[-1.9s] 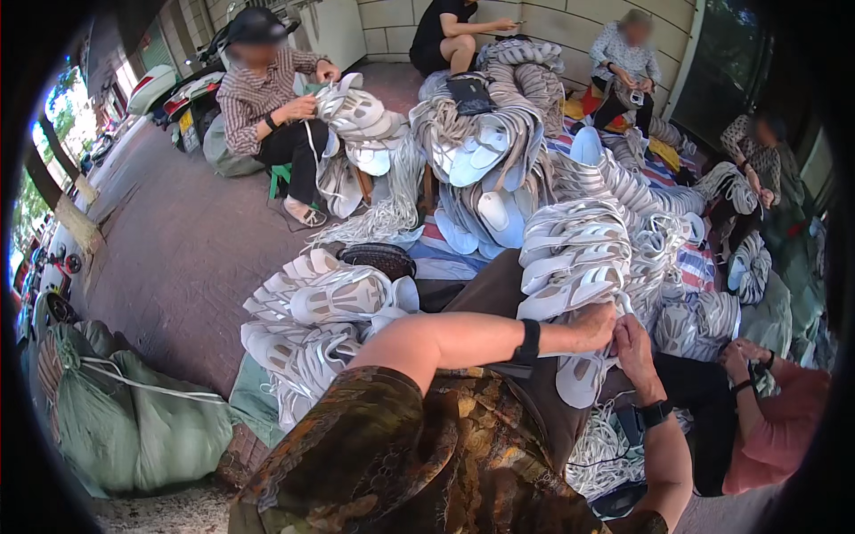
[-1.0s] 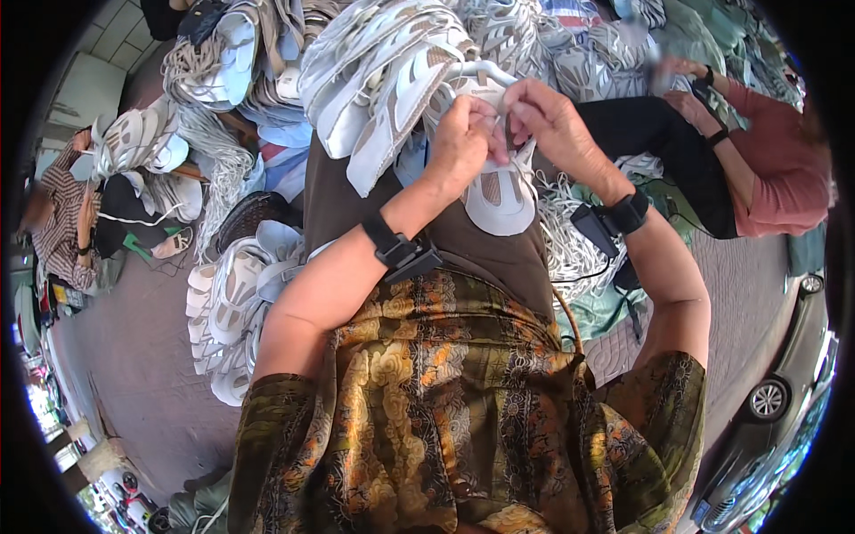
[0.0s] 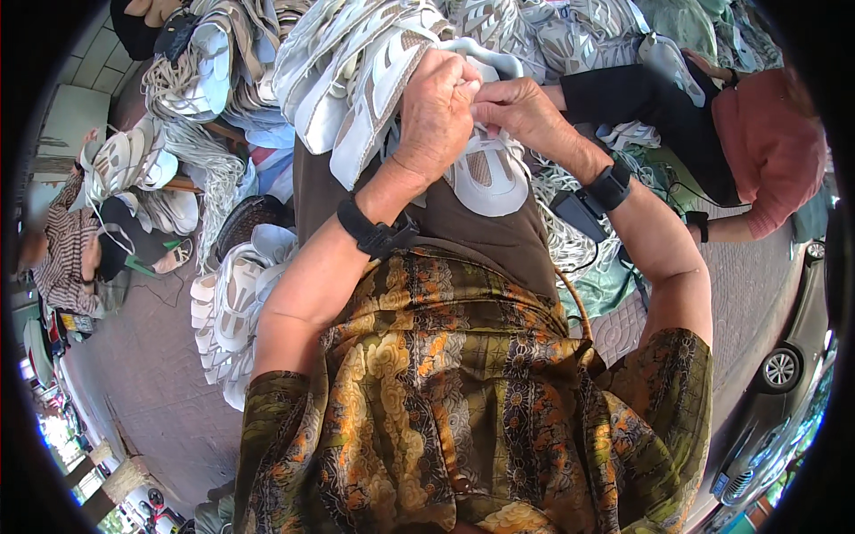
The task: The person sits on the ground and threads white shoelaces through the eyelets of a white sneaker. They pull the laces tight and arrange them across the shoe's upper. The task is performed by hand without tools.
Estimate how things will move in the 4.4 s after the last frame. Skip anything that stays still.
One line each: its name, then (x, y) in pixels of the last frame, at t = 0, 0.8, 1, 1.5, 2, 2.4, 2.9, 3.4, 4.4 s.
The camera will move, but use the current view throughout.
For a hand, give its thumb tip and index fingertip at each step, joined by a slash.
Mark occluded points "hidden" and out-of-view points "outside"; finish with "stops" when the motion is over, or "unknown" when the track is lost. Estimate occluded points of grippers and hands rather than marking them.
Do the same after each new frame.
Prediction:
white and beige sneaker upper: (485, 147) (482, 145) (483, 143) (483, 146) (485, 143) (463, 117) (471, 116) (478, 119) (456, 131)
white shoelace: (489, 142) (473, 137) (472, 132) (481, 138) (482, 113) (476, 130) (487, 127) (498, 125) (465, 126)
left hand: (473, 86)/(474, 83) (475, 90)/(474, 87) (473, 90)/(474, 88) (458, 110)/(458, 101) (469, 110)/(469, 103) (500, 172)/(507, 163) (504, 194)/(511, 184) (493, 173)/(500, 168) outside
right hand: (472, 113)/(466, 115) (482, 96)/(464, 99) (491, 92)/(467, 97) (491, 92)/(464, 95) (484, 107)/(463, 99) (480, 99)/(465, 106) unknown

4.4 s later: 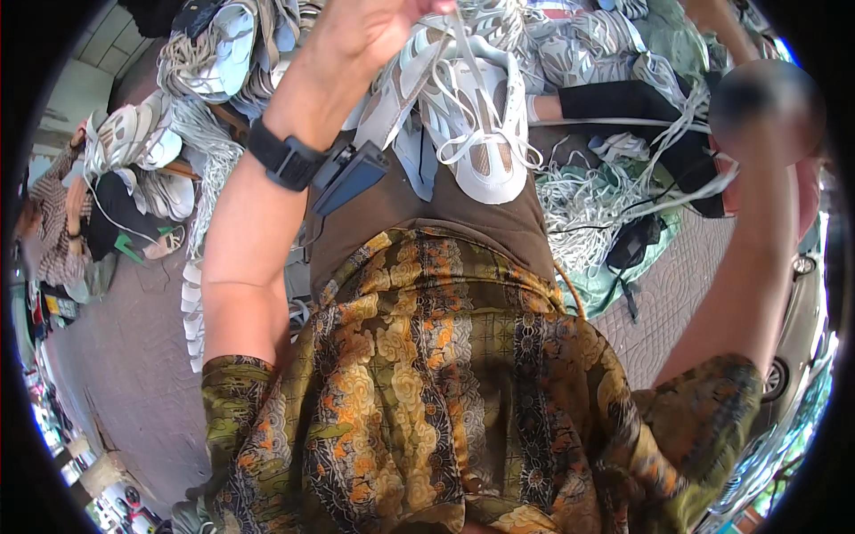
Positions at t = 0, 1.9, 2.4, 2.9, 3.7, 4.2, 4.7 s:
white and beige sneaker upper: (481, 117) (493, 121) (490, 126) (486, 126) (486, 129) (484, 126) (499, 131)
white shoelace: (481, 120) (495, 134) (492, 134) (492, 141) (490, 141) (483, 138) (503, 136)
left hand: outside (508, 196)/(533, 182) (472, 145)/(476, 135) (485, 159)/(480, 156) (467, 150)/(468, 146) (461, 143)/(451, 143) (497, 130)/(491, 132)
right hand: (664, 6)/(652, 2) outside (523, 44)/(517, 63) (505, 58)/(508, 60) (508, 57)/(511, 62) (511, 57)/(513, 69) (509, 54)/(508, 74)

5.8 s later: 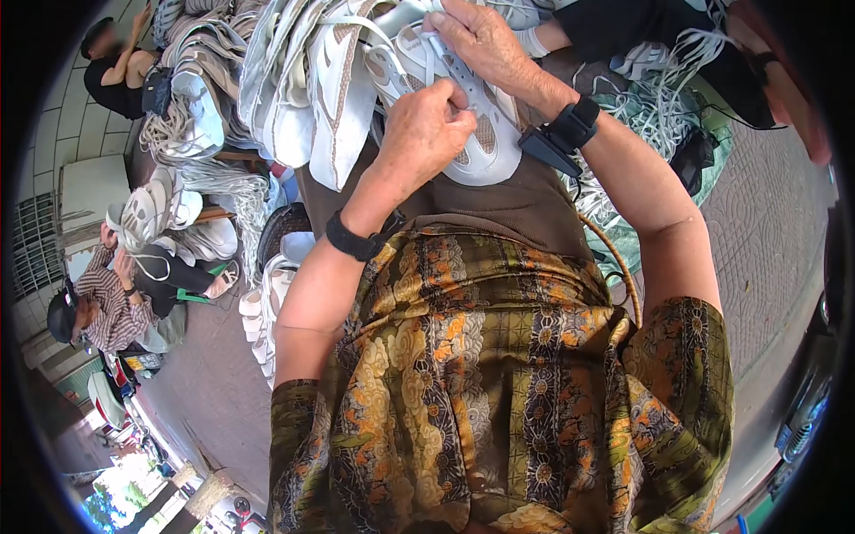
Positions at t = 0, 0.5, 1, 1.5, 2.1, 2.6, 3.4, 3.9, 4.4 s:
white and beige sneaker upper: (468, 93) (454, 95) (462, 85) (456, 88) (449, 88) stops
white shoelace: (473, 104) (454, 111) (464, 104) (450, 96) (451, 113) (461, 107) (431, 100) (422, 80) (406, 101)
left hand: (468, 115)/(463, 108) (478, 148)/(473, 137) (476, 120)/(465, 106) (480, 125)/(477, 116) (489, 172)/(503, 148) (498, 167)/(508, 148) (413, 91)/(412, 77) (418, 77)/(439, 81) (177, 218)/(193, 216)
right hand: (435, 17)/(433, 19) (438, 20)/(434, 26) (441, 18)/(430, 15) (441, 18)/(435, 23) outside/(404, 9) outside outside unknown

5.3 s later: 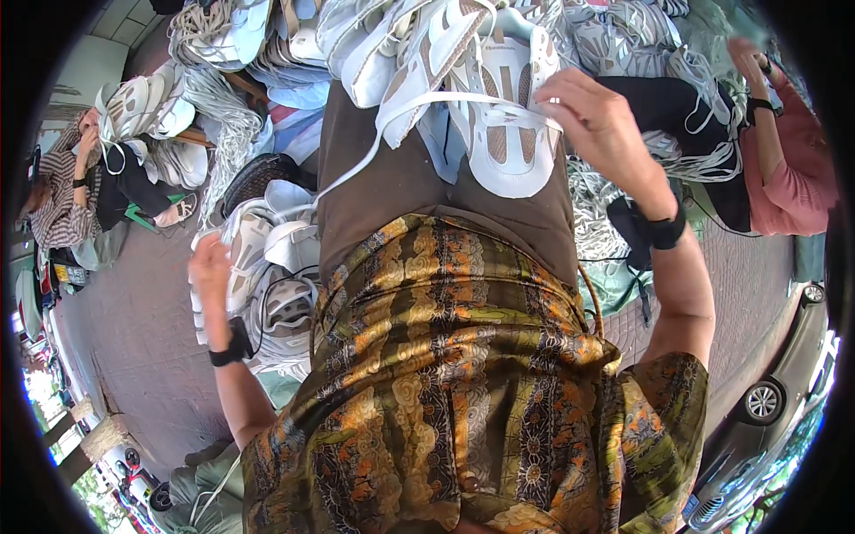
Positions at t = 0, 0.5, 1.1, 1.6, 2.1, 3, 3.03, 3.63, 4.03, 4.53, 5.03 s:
white and beige sneaker upper: (506, 99) (529, 101) (505, 105) (506, 112) (506, 112) (511, 117) (510, 117) (516, 117) (515, 119) (520, 120) (522, 123)
white shoelace: (500, 107) (534, 117) (505, 109) (510, 114) (513, 114) (512, 125) (511, 126) (517, 119) (516, 121) (523, 120) (527, 124)
left hand: (223, 246)/(221, 238) (497, 145)/(510, 122) (424, 78)/(428, 95) (428, 110)/(430, 93) (441, 123)/(449, 103) (495, 98)/(485, 93) (493, 99)/(484, 95) (501, 102)/(497, 98) (504, 103)/(500, 97) (511, 104)/(507, 97) (515, 109)/(511, 99)
right hand: (553, 106)/(551, 98) (552, 101)/(555, 97) (532, 122)/(533, 113) (565, 108)/(565, 94) (644, 130)/(640, 118) (542, 142)/(542, 129) (543, 144)/(543, 131) (546, 136)/(540, 123) (547, 139)/(540, 126) (553, 141)/(538, 121) (545, 144)/(543, 132)

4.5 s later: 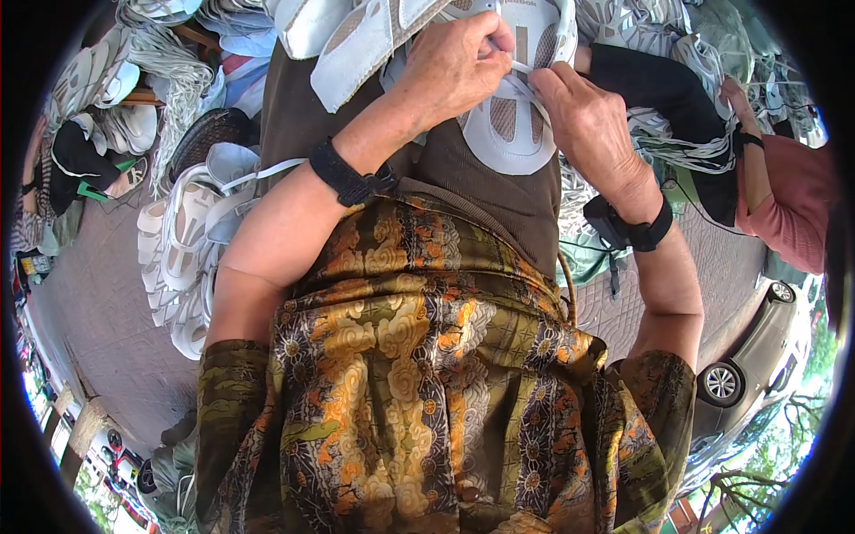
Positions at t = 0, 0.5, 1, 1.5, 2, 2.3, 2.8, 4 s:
white and beige sneaker upper: (516, 77) (517, 81) (523, 79) (508, 76) (504, 72) (498, 69) stops
white shoelace: (518, 77) (522, 83) (527, 87) (505, 83) (499, 78) (503, 84) stops
left hand: (507, 58)/(503, 50) (511, 64)/(506, 53) (502, 65)/(505, 56) (457, 53)/(458, 48) (409, 84)/(421, 67) (374, 121)/(380, 108) (189, 163)/(188, 159) (106, 263)/(103, 254)
right hand: (550, 105)/(538, 81) (541, 107)/(540, 93) (564, 61)/(557, 58) (546, 71)/(543, 68) (547, 115)/(552, 111) (600, 113)/(602, 99) (735, 201)/(740, 188) (710, 228)/(715, 214)

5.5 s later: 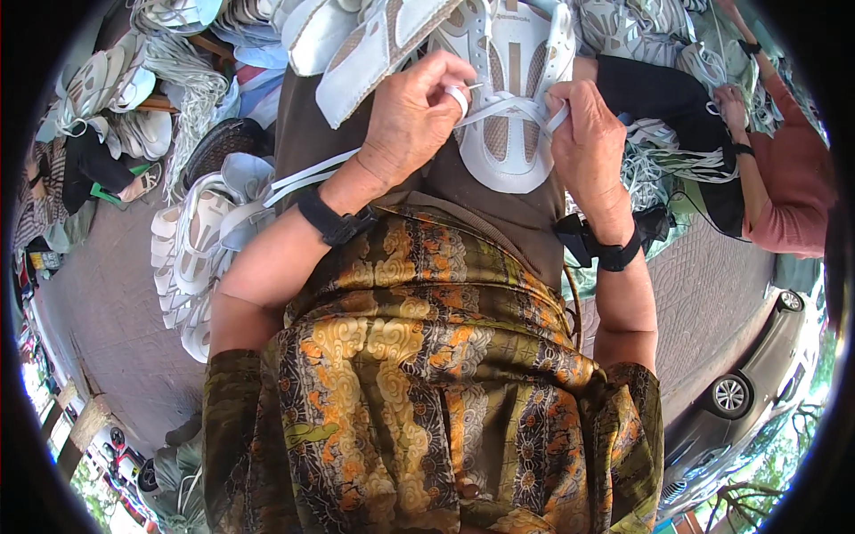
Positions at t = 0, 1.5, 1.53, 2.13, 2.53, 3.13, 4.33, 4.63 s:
white and beige sneaker upper: (510, 93) (520, 81) (520, 80) (524, 109) (515, 101) (509, 130) (511, 101) (513, 104)
white shoelace: (510, 107) (514, 100) (514, 99) (533, 112) (528, 104) (487, 96) (505, 110) (503, 106)
left hand: (461, 90)/(470, 81) (483, 70)/(492, 65) (483, 69)/(490, 66) (494, 95)/(496, 94) (489, 89)/(485, 82) (574, 297)/(579, 286) (484, 68)/(500, 64) (514, 61)/(516, 57)
right hand: (564, 112)/(556, 97) (561, 93)/(560, 75) (563, 96)/(562, 77) (555, 93)/(560, 91) (541, 75)/(545, 81) outside (536, 143)/(535, 123) (533, 43)/(527, 22)

